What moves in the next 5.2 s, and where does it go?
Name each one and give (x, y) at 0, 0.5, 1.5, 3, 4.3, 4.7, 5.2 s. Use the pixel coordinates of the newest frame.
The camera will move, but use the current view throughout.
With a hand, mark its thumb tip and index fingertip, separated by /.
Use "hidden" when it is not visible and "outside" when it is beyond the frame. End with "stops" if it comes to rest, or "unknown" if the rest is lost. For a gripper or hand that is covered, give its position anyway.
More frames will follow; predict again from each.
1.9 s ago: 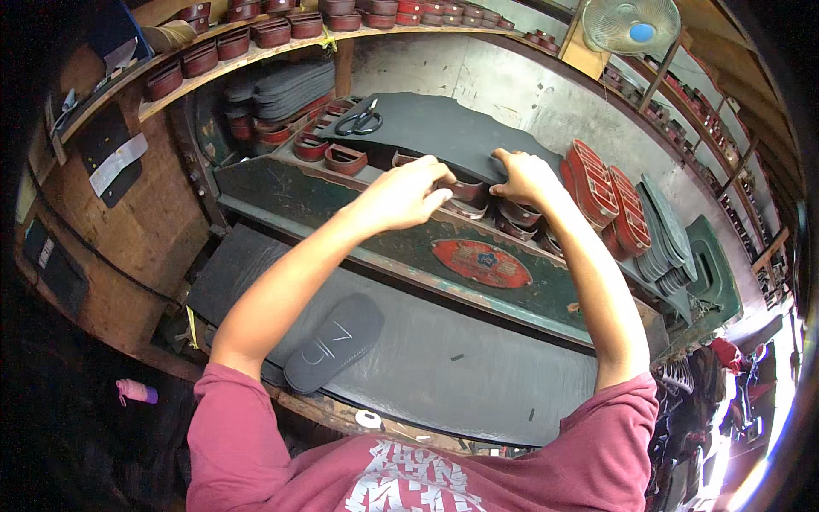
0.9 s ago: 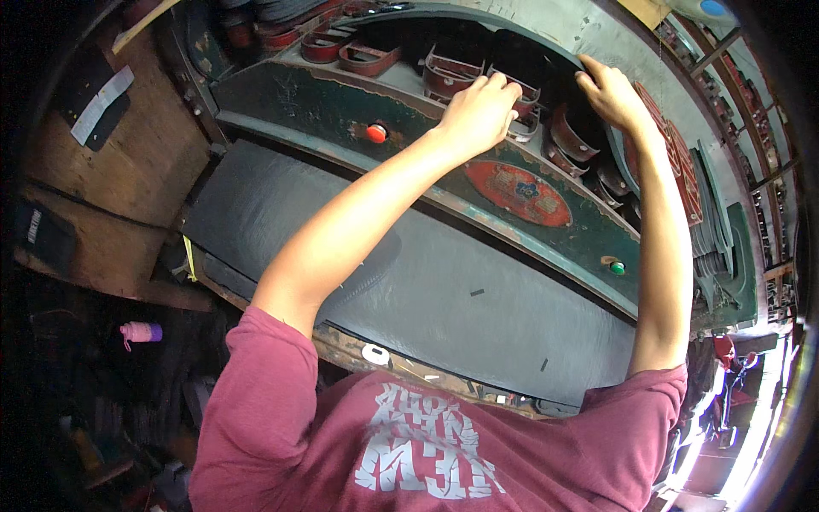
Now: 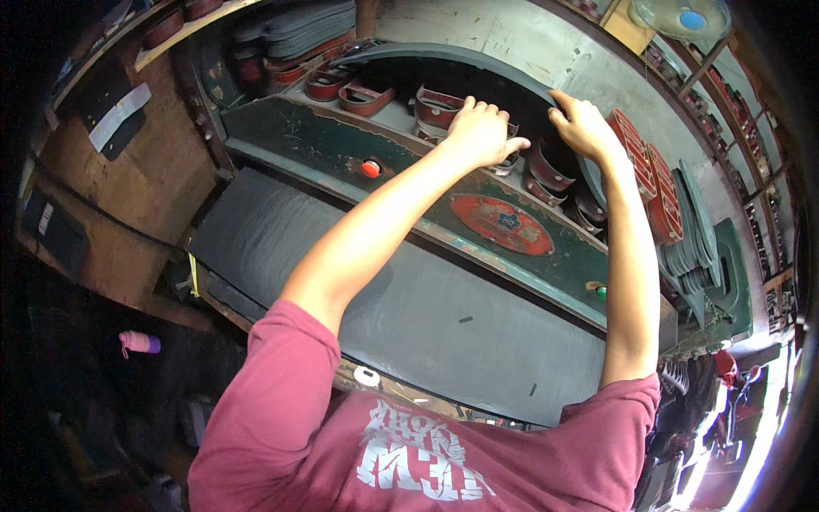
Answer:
red sole-shaped metal cutting die: (502, 131) (369, 241) (276, 254) stops
gray rubber sole with white markings: (369, 305) (369, 305) (341, 289) (477, 355) (453, 340) stops
large gray rubber sheet: (480, 61) (477, 74) (553, 131) hidden hidden hidden hidden
left hand: (524, 147)/(497, 119) (336, 326)/(323, 286) (327, 335)/(317, 296) (447, 409)/(450, 372) (426, 358)/(428, 334) (415, 361)/(425, 338) (412, 361)/(426, 339)
right hand: (550, 108)/(549, 90) (535, 129)/(532, 107) (415, 368)/(416, 355) (491, 364)/(474, 345) (448, 370)/(469, 349) (444, 375)/(466, 352) (440, 378)/(463, 356)

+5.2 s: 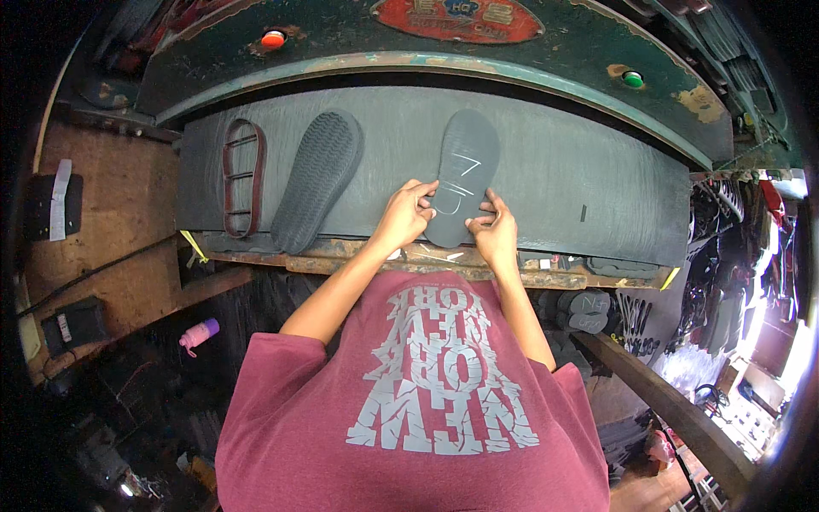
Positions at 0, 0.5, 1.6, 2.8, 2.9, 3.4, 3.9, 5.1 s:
red sole-shaped metal cutting die: (242, 178) (242, 178) (242, 178) (444, 149) (464, 150) (464, 159) (461, 168) (448, 156)
left hand: (431, 214)/(437, 184) (431, 216)/(436, 186) (437, 207)/(440, 178) (455, 224)/(426, 216) (476, 221)/(450, 211) (477, 223)/(454, 213) (417, 224)/(434, 186) (487, 249)/(481, 205)
right hand: (471, 224)/(490, 191) (469, 225)/(487, 189) (473, 212)/(491, 180) (479, 215)/(489, 190) (481, 215)/(492, 190) (480, 219)/(491, 189) (469, 232)/(482, 186) (491, 179)/(507, 159)

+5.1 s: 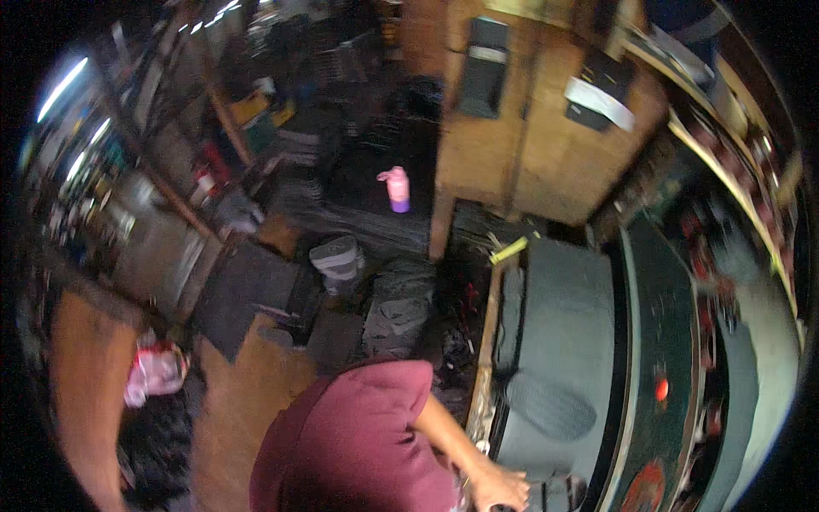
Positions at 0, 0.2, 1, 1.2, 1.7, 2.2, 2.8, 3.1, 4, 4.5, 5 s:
red sole-shaped metal cutting die: (553, 494) (550, 503) outside outside outside outside outside outside outside outside outside
left hand: outside (487, 499)/(519, 486) outside outside outside outside outside (491, 511)/outside outside outside outside
right hand: (512, 507)/outside (519, 477)/(533, 483) outside outside outside outside outside outside outside outside outside

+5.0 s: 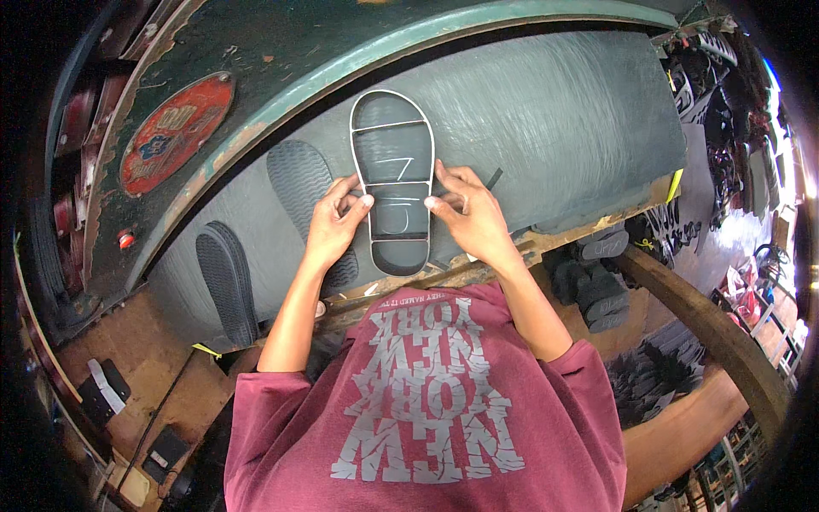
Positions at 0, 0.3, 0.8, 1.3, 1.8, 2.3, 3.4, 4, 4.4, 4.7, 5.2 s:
red sole-shaped metal cutting die: (394, 182) (401, 181) (404, 174) (407, 165) stops
gray rubber sole with white markings: (395, 187) (401, 187) (405, 180) (403, 178) (403, 175) (360, 228) stops
left hand: (372, 200)/(365, 176) (375, 201)/(368, 176) (369, 223)/(365, 186) (387, 259)/(378, 229) (388, 254)/(378, 232) (200, 244)/(195, 227) (163, 345)/(152, 349) (160, 347)/(154, 351) (161, 349)/(152, 348) (259, 322)/(250, 315) (352, 282)/(340, 269)
right hand: (430, 202)/(437, 164) (431, 203)/(438, 165) (457, 230)/(452, 176) (435, 257)/(440, 213) (437, 254)/(444, 209) (509, 140)/(525, 98) (458, 183)/(555, 140) (484, 182)/(584, 146) (479, 180)/(583, 150) (473, 227)/(477, 210) (432, 246)/(433, 221)

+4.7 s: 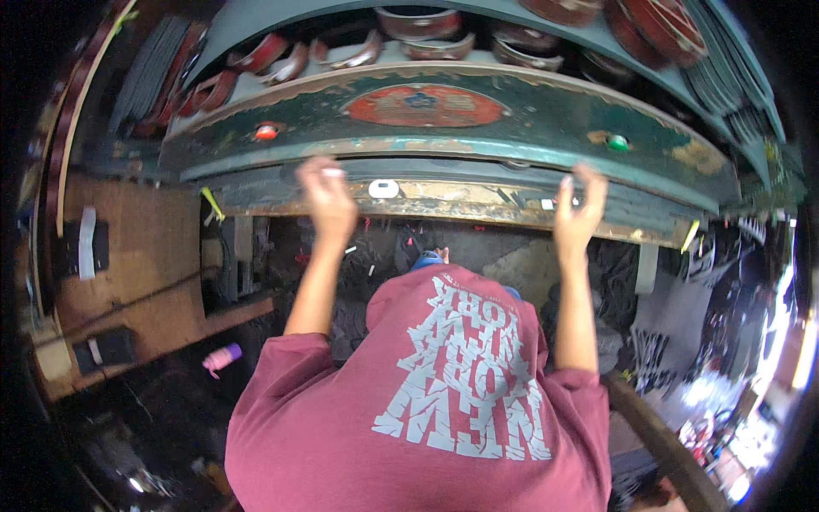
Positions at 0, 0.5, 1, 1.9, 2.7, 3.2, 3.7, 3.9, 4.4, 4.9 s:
red sole-shaped metal cutting die: (519, 145) (519, 145) (519, 145) (519, 145) (519, 145) (528, 126) (535, 126) (554, 141) (588, 167) (581, 172)
gray rubber sole with white markings: (532, 104) (532, 104) (532, 104) (532, 104) (532, 104) (530, 104) (545, 112) (556, 118) (581, 133) (575, 144)
stack of dark textured rubber soles: (304, 169) (304, 169) (304, 169) (304, 169) (319, 123) hidden outside stops
sliding press table with gray cutting mat: (448, 173) (448, 173) (451, 147) (453, 140) (436, 143) (470, 156) stops
left hand: (330, 172)/(326, 162) (422, 211)/(420, 193) (423, 197)/(417, 183) (417, 196)/(411, 188) (278, 149)/(283, 150) unknown
right hand: (568, 181)/(575, 168) (500, 224)/(516, 198) (497, 212)/(514, 191) (495, 218)/(512, 196) (499, 244)/(513, 223) (493, 177)/(516, 135) (499, 169)/(520, 146) (545, 164)/(554, 147) (616, 200)/(590, 176) (605, 205)/(586, 181)

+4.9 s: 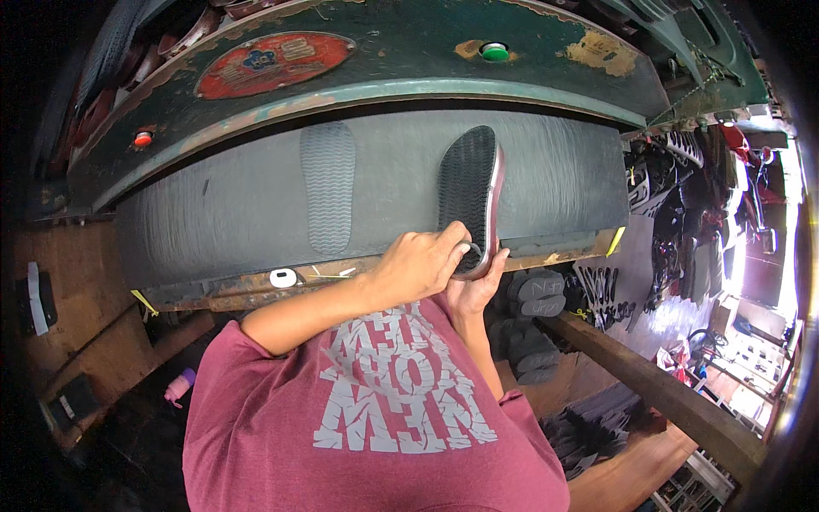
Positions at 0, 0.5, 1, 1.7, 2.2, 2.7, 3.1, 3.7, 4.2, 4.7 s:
red sole-shaped metal cutting die: (484, 202) (462, 191) (441, 170) (434, 169) (423, 177) stops
gray rubber sole with white markings: (468, 198) (449, 200) (440, 174) (427, 174) (416, 171) (416, 171) (416, 171) hidden hidden hidden
sliding press table with gray cutting mat: (365, 187) (365, 187) (365, 187) (365, 187) (365, 187) (365, 187) (365, 187) (365, 187) (361, 157) (350, 141)
left hand: (462, 252)/(460, 241) (431, 252)/(435, 228) (390, 231)/(390, 202) (398, 233)/(397, 199) (109, 180)/(97, 179) (115, 227)/(101, 236) (115, 243)/(104, 245) (149, 247)/(139, 237) (270, 226)/(267, 218) (287, 215)/(283, 208)
right hand: (508, 253)/(485, 227) (461, 225)/(458, 208) (413, 214)/(417, 200) (457, 222)/(459, 186) (498, 63)/(559, 36) unknown

